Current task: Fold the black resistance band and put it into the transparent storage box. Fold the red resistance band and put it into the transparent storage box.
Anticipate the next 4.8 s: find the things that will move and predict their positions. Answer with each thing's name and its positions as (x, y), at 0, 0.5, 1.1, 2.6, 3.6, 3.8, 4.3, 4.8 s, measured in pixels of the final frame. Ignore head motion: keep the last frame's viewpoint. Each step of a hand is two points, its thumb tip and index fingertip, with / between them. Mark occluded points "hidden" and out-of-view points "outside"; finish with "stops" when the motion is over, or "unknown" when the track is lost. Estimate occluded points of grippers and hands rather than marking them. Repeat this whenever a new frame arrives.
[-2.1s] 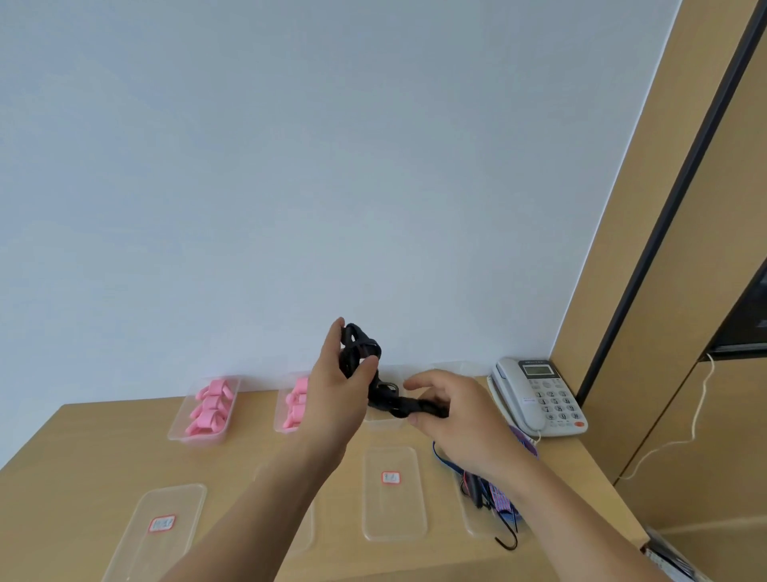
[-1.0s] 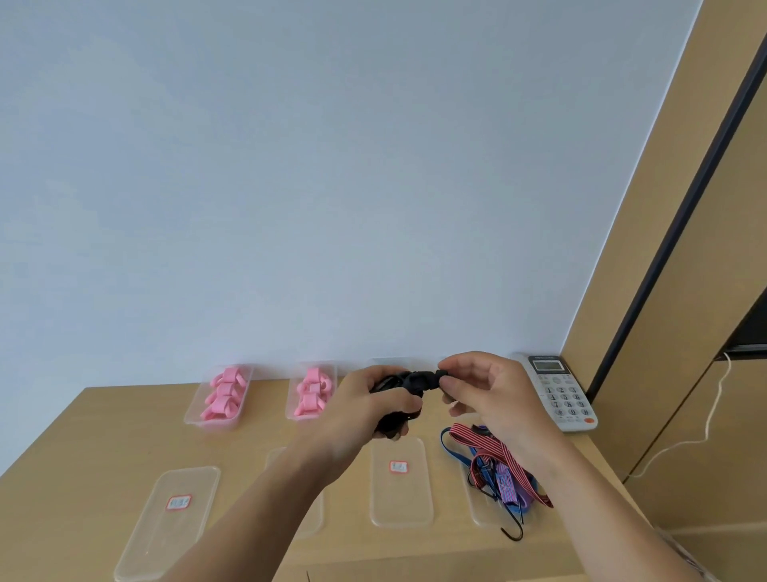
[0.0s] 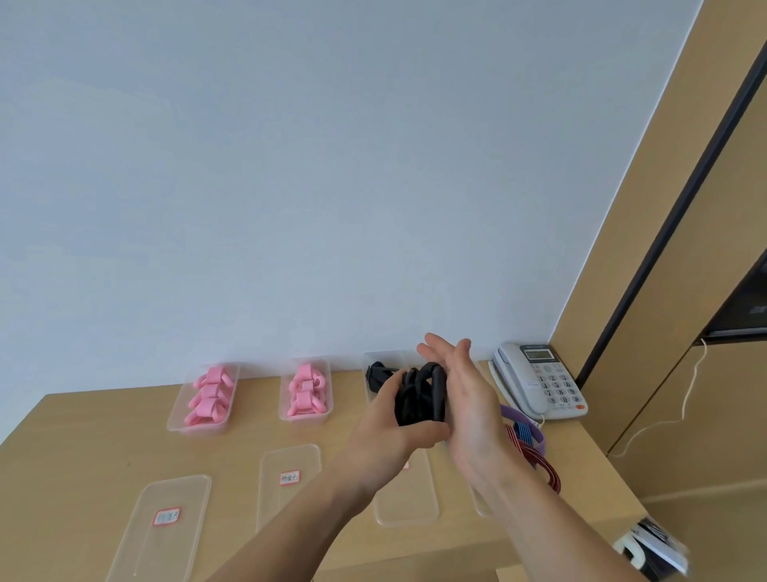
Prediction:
black resistance band: (421, 396) (370, 430) (397, 390) (377, 388) (391, 397) stops
red striped resistance band: (535, 458) (535, 458) (535, 458) (535, 458) (535, 458) (500, 437) (507, 431) (514, 421)
left hand: (449, 433)/(439, 390) (363, 451)/(380, 405) (366, 401)/(363, 392) (368, 397)/(365, 387) (434, 475)/(431, 453) (459, 467)/(453, 444) (483, 468)/(470, 452) (493, 471)/(465, 442)
right hand: (453, 334)/(419, 335) (370, 422)/(362, 419) (381, 403)/(392, 375) (371, 387)/(384, 366) (490, 490)/(503, 467) (508, 471)/(523, 450) (516, 443)/(518, 440) (503, 430)/(504, 437)

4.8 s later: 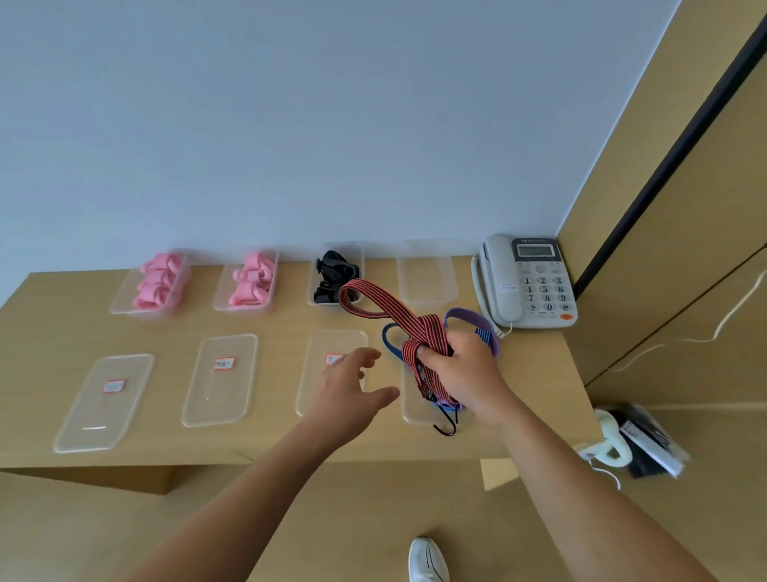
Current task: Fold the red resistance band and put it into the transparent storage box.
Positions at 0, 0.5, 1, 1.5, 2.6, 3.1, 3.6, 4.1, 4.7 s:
red striped resistance band: (419, 336) (423, 347) (454, 343) (444, 349) (437, 358) (431, 355) (424, 358) (419, 344) (443, 394)
left hand: (395, 385)/(378, 350) (401, 378)/(407, 378) (386, 345)/(394, 354) (381, 379)/(384, 370) (367, 391)/(385, 374) (351, 381)/(366, 363) (355, 385)/(370, 371) (393, 408)/(381, 362) (395, 362)/(400, 360)
right hand: (415, 343)/(415, 351) (425, 356)/(415, 355) (459, 345)/(454, 346) (452, 362)/(445, 356) (435, 359)/(438, 368) (431, 358)/(433, 367) (420, 351)/(423, 365) (419, 324)/(412, 335) (434, 368)/(440, 386)

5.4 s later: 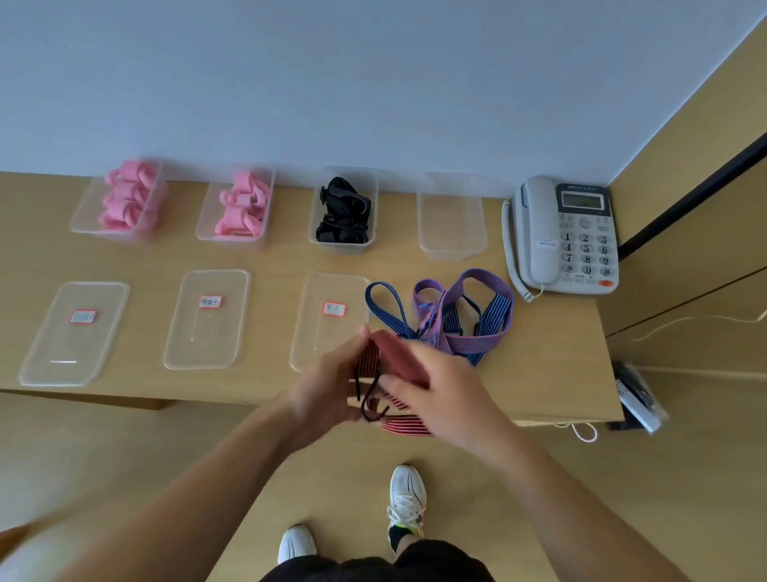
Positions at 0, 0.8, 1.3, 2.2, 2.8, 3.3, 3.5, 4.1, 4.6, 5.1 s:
red striped resistance band: (393, 377) (322, 445) (329, 451) (351, 429) (355, 423) (374, 422) (376, 410) (378, 400) (352, 422) (286, 498)
left hand: (378, 335)/(398, 367) (342, 409)/(335, 393) (346, 400)/(336, 395) (371, 376)/(375, 364) (383, 369)/(380, 356) (402, 365)/(391, 359) (407, 361)/(397, 349) (410, 355)/(406, 341) (384, 346)/(369, 337) (338, 388)/(346, 355)
right hand: (380, 375)/(384, 355) (369, 367)/(379, 384) (384, 386)/(398, 379) (395, 379)/(408, 373) (394, 397)/(408, 392) (406, 403)/(424, 378) (408, 403)/(419, 378) (425, 384)/(419, 382) (419, 415)/(410, 401) (370, 392)/(373, 381)

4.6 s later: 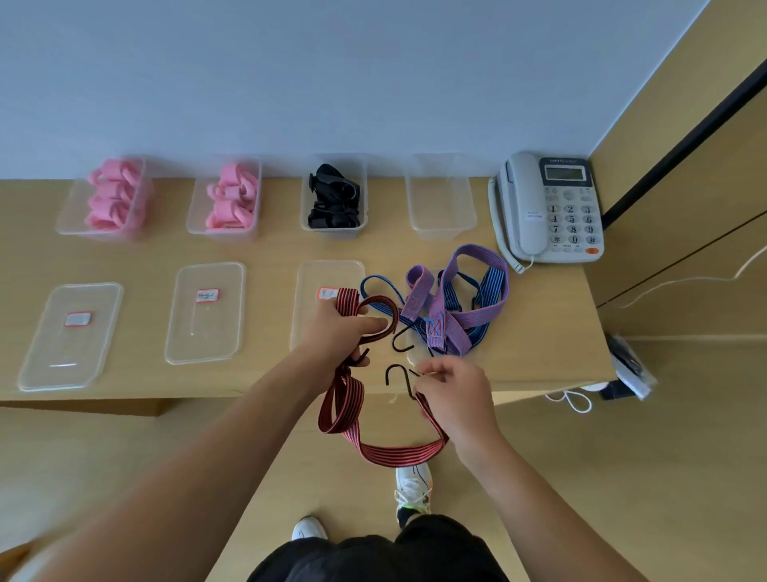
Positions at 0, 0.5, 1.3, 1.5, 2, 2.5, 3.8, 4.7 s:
red striped resistance band: (360, 398) (307, 461) outside outside outside (444, 497) (440, 526) (426, 467)
left hand: (385, 323)/(369, 316) (350, 350)/(353, 324) (308, 548)/outside (272, 489)/(381, 563) outside/(488, 501) (436, 430)/(506, 372) (431, 421)/(500, 407) (414, 389)/(463, 314)
right hand: (423, 387)/(414, 374) (383, 348)/(384, 338) unknown

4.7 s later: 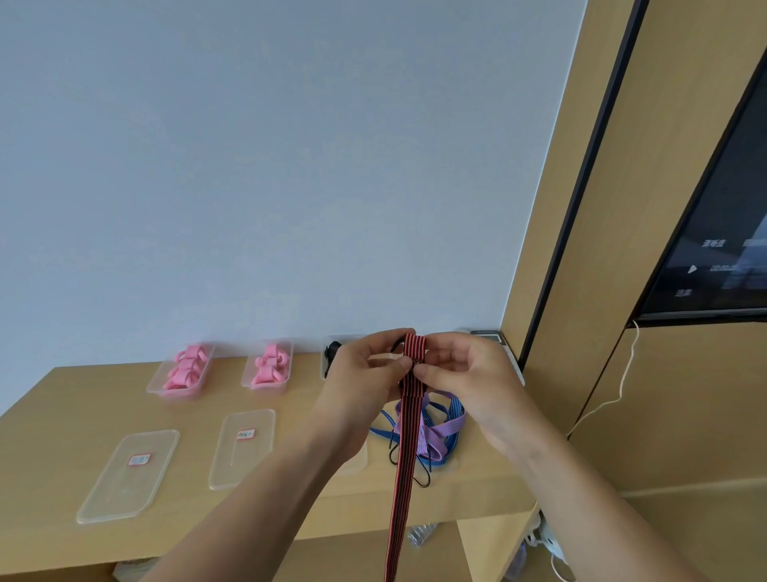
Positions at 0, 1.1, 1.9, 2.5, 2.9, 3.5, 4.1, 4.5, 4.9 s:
red striped resistance band: (411, 391) (421, 396) (405, 393) (418, 386) (423, 397) (418, 418) (416, 409) (432, 387) (433, 387)
left hand: (404, 361)/(414, 337) (406, 349)/(424, 367) (404, 369)/(412, 354) (410, 356)/(439, 394) (408, 355)/(426, 393) (416, 390)/(431, 391) (414, 383)/(427, 374) (410, 363)/(436, 399) (411, 367)/(438, 411)
right hand: (415, 370)/(414, 344) (429, 384)/(428, 374) (412, 379)/(406, 368) (425, 360)/(418, 344) (428, 374)/(425, 356) (445, 407)/(429, 400) (415, 403)/(415, 384) (433, 372)/(429, 361) (435, 371)/(440, 355)

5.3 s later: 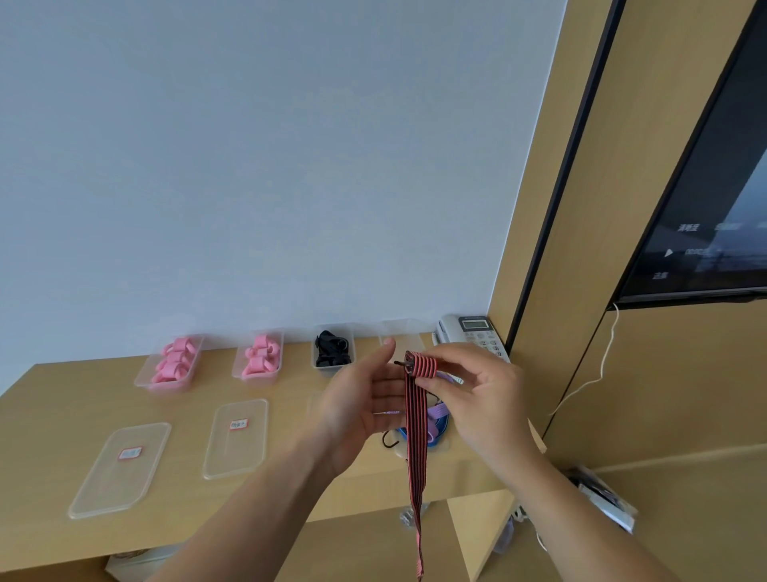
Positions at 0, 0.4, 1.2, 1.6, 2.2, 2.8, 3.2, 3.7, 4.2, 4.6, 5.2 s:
red striped resistance band: (418, 382) (417, 393) (410, 382) (419, 356) (413, 366) (398, 388) (396, 381) (409, 369) (419, 365) (415, 378) (400, 397)
left hand: (397, 340)/(420, 376) (412, 351)/(429, 371) (404, 362)/(419, 353) (409, 336)/(431, 379) (405, 335)/(420, 378) (400, 361)/(408, 366) (393, 357)/(402, 353) (405, 352)/(425, 385) (407, 347)/(434, 396) (394, 341)/(425, 380) (399, 364)/(410, 373)
right hand: (419, 377)/(418, 352) (439, 389)/(423, 362) (409, 377)/(406, 360) (418, 348)/(418, 331) (418, 366)/(412, 335) (429, 379)/(404, 363) (403, 377)/(409, 352) (411, 368)/(404, 348) (419, 366)/(418, 338) (420, 382)/(417, 350) (432, 398)/(406, 383)

